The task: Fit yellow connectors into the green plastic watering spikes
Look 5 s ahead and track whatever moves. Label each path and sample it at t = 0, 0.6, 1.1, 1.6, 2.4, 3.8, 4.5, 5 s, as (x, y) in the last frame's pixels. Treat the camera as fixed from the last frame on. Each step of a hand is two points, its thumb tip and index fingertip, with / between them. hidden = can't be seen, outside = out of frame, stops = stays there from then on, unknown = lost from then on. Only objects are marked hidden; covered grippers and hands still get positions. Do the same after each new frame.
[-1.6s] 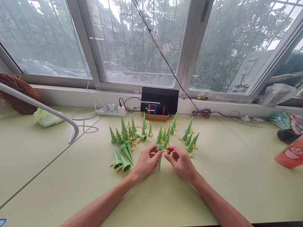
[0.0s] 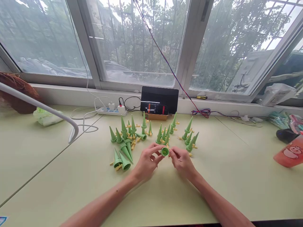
left hand: (165, 155)/(169, 149) (160, 145)/(157, 162) (163, 149)/(159, 162) (166, 155)/(160, 159) (164, 150)/(164, 150) (167, 158)/(164, 157) (167, 158)/(166, 155) (165, 157)/(168, 154)

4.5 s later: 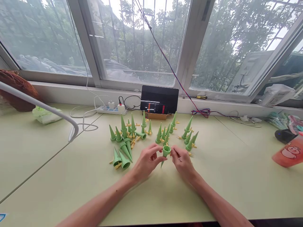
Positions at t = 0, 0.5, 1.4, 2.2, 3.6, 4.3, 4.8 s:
green plastic watering spike: (166, 153) (167, 153) (165, 157) (164, 158) (166, 155) stops
left hand: (166, 157)/(166, 154) (164, 156)/(168, 153) (160, 156)/(165, 157) (166, 151)/(161, 163) (165, 155)/(168, 164) (170, 161)/(166, 149) (172, 170)/(168, 148)

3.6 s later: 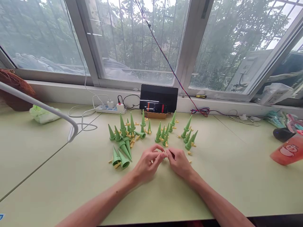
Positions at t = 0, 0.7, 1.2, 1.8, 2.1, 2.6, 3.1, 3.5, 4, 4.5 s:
left hand: (164, 154)/(167, 163) (170, 160)/(166, 148) (171, 168)/(167, 147) (166, 163)/(166, 144) (166, 160)/(164, 143) (166, 159)/(166, 149) (165, 156)/(166, 149) (165, 155)/(167, 150) (160, 154)/(167, 150) (163, 147)/(159, 164)
right hand: (167, 150)/(172, 159) (168, 149)/(172, 158) (169, 148)/(172, 157) (170, 146)/(174, 156) (170, 146)/(172, 156) (171, 146)/(173, 156) (171, 146)/(173, 156) (170, 147)/(173, 157) (169, 148)/(173, 157) (168, 148)/(173, 158)

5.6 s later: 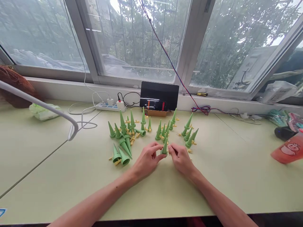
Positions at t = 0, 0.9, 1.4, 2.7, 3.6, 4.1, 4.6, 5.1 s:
left hand: (166, 155)/(167, 151) (165, 145)/(162, 163) (168, 153)/(160, 162) (166, 154)/(169, 151) (162, 153)/(169, 153) (161, 145)/(160, 152) (166, 150)/(160, 158) (166, 153)/(164, 157)

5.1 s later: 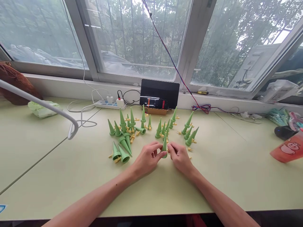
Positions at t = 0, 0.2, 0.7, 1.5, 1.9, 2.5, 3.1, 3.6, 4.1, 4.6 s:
left hand: (166, 151)/(163, 155) (166, 152)/(170, 151) (165, 150)/(170, 145) (165, 147)/(160, 158) (167, 151)/(163, 153) (166, 152)/(166, 150) (164, 151)/(168, 151) (160, 139)/(159, 155) (166, 149)/(161, 155) (168, 154)/(165, 152)

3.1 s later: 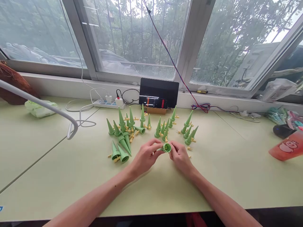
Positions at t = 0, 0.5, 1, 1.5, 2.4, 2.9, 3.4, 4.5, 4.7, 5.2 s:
left hand: (163, 150)/(167, 150) (159, 139)/(158, 155) (166, 148)/(160, 155) (167, 153)/(165, 151) (165, 145)/(161, 159) (167, 152)/(162, 153) (162, 151)/(169, 145) (166, 149)/(166, 152) (166, 152)/(168, 149) (166, 152)/(168, 149)

